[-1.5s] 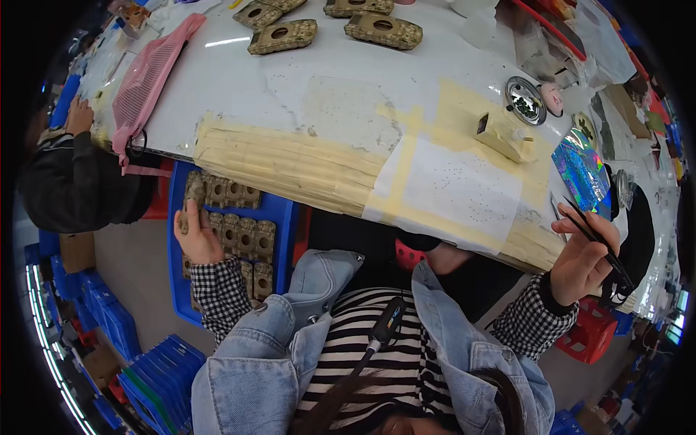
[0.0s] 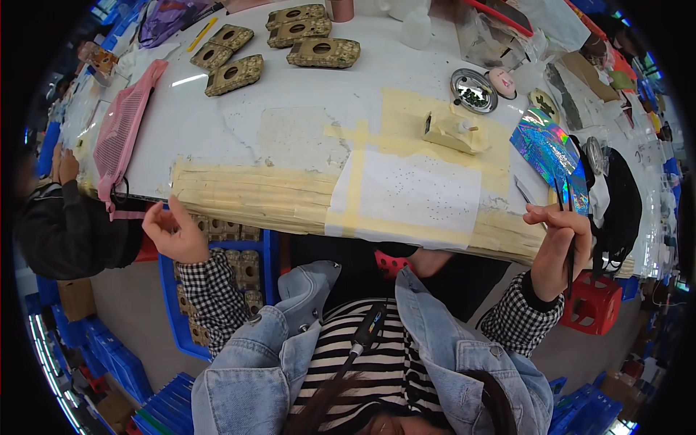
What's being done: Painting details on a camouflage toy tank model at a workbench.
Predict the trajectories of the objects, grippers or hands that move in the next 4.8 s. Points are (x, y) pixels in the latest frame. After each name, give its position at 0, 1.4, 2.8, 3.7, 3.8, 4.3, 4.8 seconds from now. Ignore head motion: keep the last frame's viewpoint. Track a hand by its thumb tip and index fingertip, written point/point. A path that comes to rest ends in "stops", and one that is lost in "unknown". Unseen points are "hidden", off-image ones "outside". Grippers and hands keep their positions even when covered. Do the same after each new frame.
camouflage toy tank hull: (235, 75) (406, 232) (412, 208) (413, 206) (413, 207) (413, 207) (402, 205)
black tweezers: (569, 239) (498, 249) (505, 217) (513, 228) (512, 228) (506, 229) (546, 190)
thin applicator stick with yellow handle: (471, 129) (471, 129) (460, 209) (470, 216) (469, 217) (463, 216) (496, 147)
left hand: (175, 198)/(166, 203) (413, 281)/(417, 165) (379, 178)/(440, 180) (378, 175)/(435, 172) (378, 176)/(433, 172) (381, 178)/(432, 173) (354, 177)/(422, 176)
right hand: (567, 230)/(551, 213) (431, 285)/(483, 249) (461, 209)/(469, 196) (467, 217)/(481, 205) (465, 217)/(480, 205) (459, 217)/(474, 205) (524, 150)/(525, 148)

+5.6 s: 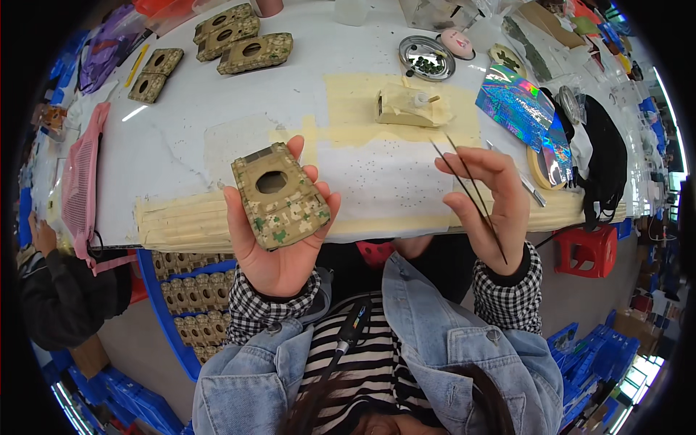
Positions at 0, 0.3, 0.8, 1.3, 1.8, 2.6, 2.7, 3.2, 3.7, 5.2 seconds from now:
black tweezers: (473, 196) (452, 197) (440, 162) (436, 164) (436, 163) (441, 161) (448, 169) (444, 234) (443, 234) (463, 196)
right hand: (443, 197)/(463, 150) (417, 205)/(415, 184) (405, 178)/(405, 173) (403, 181)/(401, 175) (403, 179)/(403, 173) (407, 178)/(407, 174) (413, 185)/(413, 176) (419, 224)/(419, 207) (418, 223)/(418, 206) (430, 199)/(431, 183)

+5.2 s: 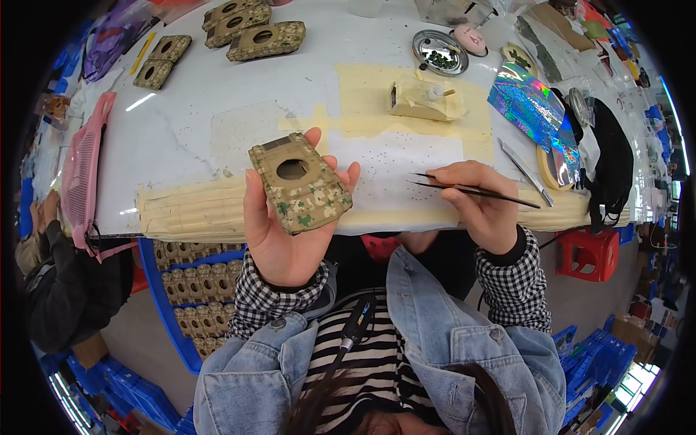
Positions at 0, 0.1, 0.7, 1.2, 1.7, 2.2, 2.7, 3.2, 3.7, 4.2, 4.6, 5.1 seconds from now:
camouflage toy tank hull: (298, 182) (300, 181) (356, 245) (355, 247) (351, 235) (362, 249) (364, 252) (364, 251) (360, 199) (366, 184) stops
black tweezers: (475, 191) (484, 178) (479, 134) (476, 127) (501, 150) (500, 172) (497, 169) (497, 168) (524, 217) (505, 234) (502, 236) (496, 243)
left hand: (239, 171)/(313, 132) (240, 172)/(318, 134) (294, 224)/(388, 172) (294, 231)/(388, 177) (275, 224)/(372, 154) (298, 272)/(385, 152) (311, 275)/(386, 154) (314, 276)/(387, 155) (277, 179)/(364, 131) (296, 167)/(373, 139) stops
right hand: (442, 193)/(443, 178) (457, 180)/(453, 167) (471, 129)/(448, 147) (462, 122)/(440, 141) (497, 140)/(469, 138) (497, 165)/(468, 152) (494, 161)/(465, 149) (485, 156)/(463, 151) (508, 221)/(491, 192) (437, 239)/(435, 206) (424, 238)/(429, 204) (417, 247)/(427, 210)

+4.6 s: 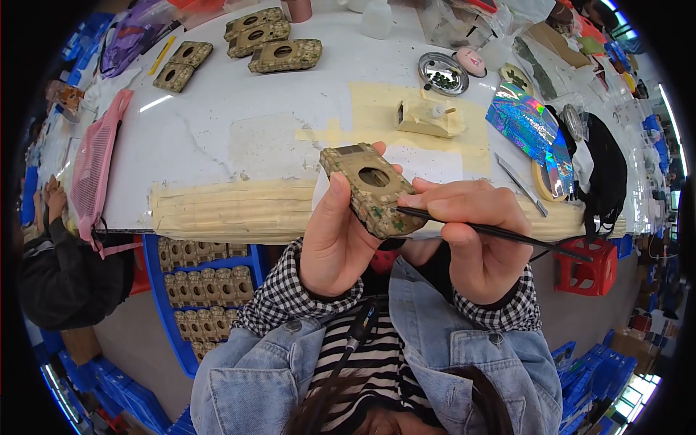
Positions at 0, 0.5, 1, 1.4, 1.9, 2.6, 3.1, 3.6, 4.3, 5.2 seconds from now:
black tweezers: (495, 231) (490, 236) (489, 237) (485, 246) (488, 244) (497, 233) (478, 251) (479, 250) (481, 247) (489, 144)
left hand: (314, 172)/(381, 150) (316, 170)/(380, 148) (316, 172)/(379, 150) (316, 172)/(379, 151) (317, 170)/(381, 151) (320, 169)/(387, 154) (330, 171)/(376, 149) (330, 171)/(376, 150) (317, 170)/(377, 152) (332, 163)/(399, 154)
right hand: (427, 233)/(432, 204) (422, 241)/(430, 209) (419, 243)/(428, 208) (413, 248)/(427, 215) (417, 249)/(432, 211) (442, 243)/(452, 199) (413, 246)/(429, 210) (412, 245)/(427, 209) (413, 248)/(431, 209) (465, 121)/(471, 108)

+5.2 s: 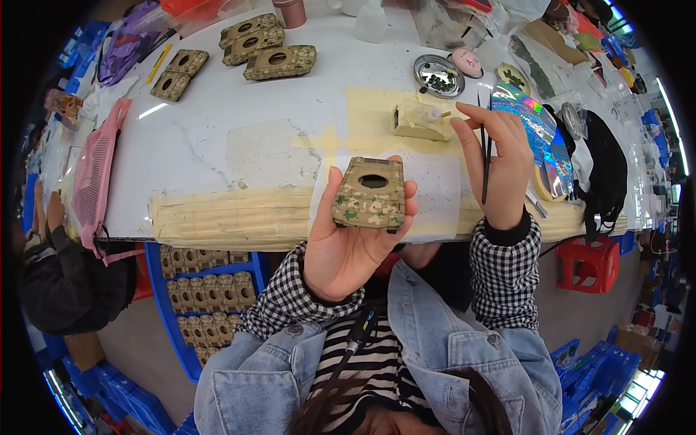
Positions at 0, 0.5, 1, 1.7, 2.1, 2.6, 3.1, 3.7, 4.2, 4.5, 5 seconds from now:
camouflage toy tank hull: (371, 192) (373, 193) (382, 194) (383, 195) (363, 193) (345, 191) (356, 192) stops
black tweezers: (485, 147) (504, 153) (461, 192) (463, 189) (486, 135) (495, 199) (484, 188) stops
thin applicator stick with yellow handle: (445, 114) (462, 113) (414, 183) (417, 182) (449, 108) (442, 115) stops
left hand: (328, 170)/(395, 160) (328, 170)/(398, 159) (327, 172)/(393, 158) (329, 172)/(394, 158) (315, 172)/(379, 154) (287, 174)/(369, 152) (302, 170)/(379, 154) stops
right hand: (460, 124)/(467, 111) (469, 123)/(476, 112) (413, 185)/(418, 171) (422, 177)/(425, 163) (462, 105)/(469, 102) (467, 189)/(470, 162) (458, 190)/(450, 187) (458, 190)/(449, 187) unknown

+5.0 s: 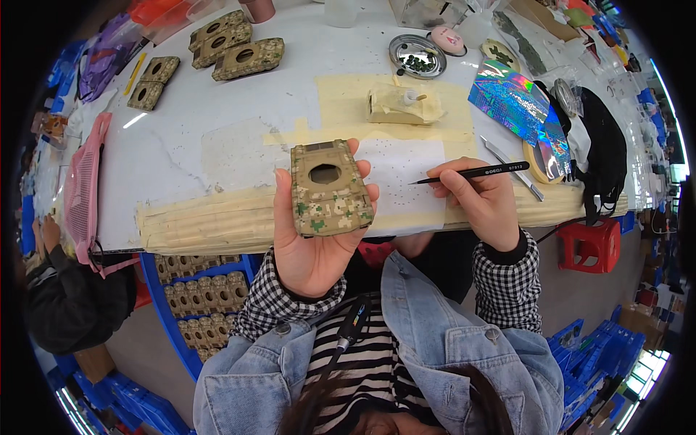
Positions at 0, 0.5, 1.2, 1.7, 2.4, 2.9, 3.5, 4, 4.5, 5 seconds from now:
camouflage toy tank hull: (329, 187) (329, 188) (353, 210) (350, 195) (349, 248) (353, 245) (367, 263) stops
black tweezers: (470, 173) (474, 169) (485, 167) (489, 198) (492, 177) (487, 182) (515, 182) (513, 178) (512, 174) (509, 169)
left hand: (269, 169)/(350, 144) (271, 170)/(349, 145) (293, 176)/(373, 151) (279, 179)/(360, 146) (257, 230)/(378, 155) (273, 227)/(379, 155) (310, 271)/(395, 174) (321, 297)/(392, 172) (324, 301)/(389, 172) (320, 293)/(394, 174)
right hand: (443, 176)/(434, 175) (448, 170)/(436, 172) (472, 160)/(447, 155) (479, 197)/(450, 182) (483, 171)/(455, 154) (463, 182)/(450, 159) (491, 176)/(464, 169) (485, 174)/(460, 167) (483, 171)/(457, 164) (483, 165)/(456, 163)

